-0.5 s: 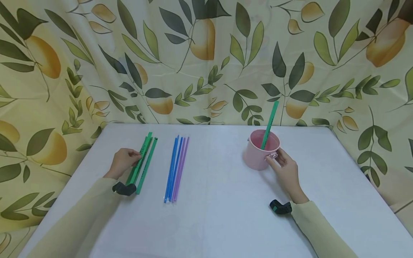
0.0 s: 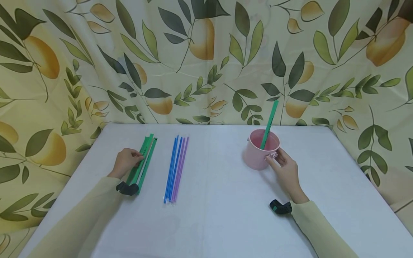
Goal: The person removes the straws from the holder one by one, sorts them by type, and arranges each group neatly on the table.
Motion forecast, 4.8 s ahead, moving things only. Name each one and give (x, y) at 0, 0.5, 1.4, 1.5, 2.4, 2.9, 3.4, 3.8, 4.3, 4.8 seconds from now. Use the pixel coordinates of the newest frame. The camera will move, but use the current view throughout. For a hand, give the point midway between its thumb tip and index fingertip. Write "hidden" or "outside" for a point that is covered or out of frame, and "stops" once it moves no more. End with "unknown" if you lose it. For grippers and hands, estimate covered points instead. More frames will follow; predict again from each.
left hand: (150, 158) (151, 158) (161, 155) (163, 156) (193, 152) (214, 146) (237, 139) (255, 132) (267, 125) (273, 125)

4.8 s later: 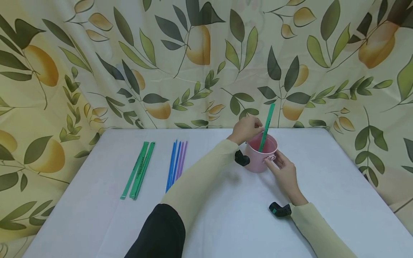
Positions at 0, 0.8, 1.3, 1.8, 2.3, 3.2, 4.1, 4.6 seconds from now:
green wrapped straw: (265, 132) (265, 128) (262, 117) (260, 101) (242, 114) (203, 157) (147, 160) (137, 164)
left hand: (271, 128) (272, 128) (271, 116) (269, 100) (251, 113) (214, 148) (157, 151) (148, 153)

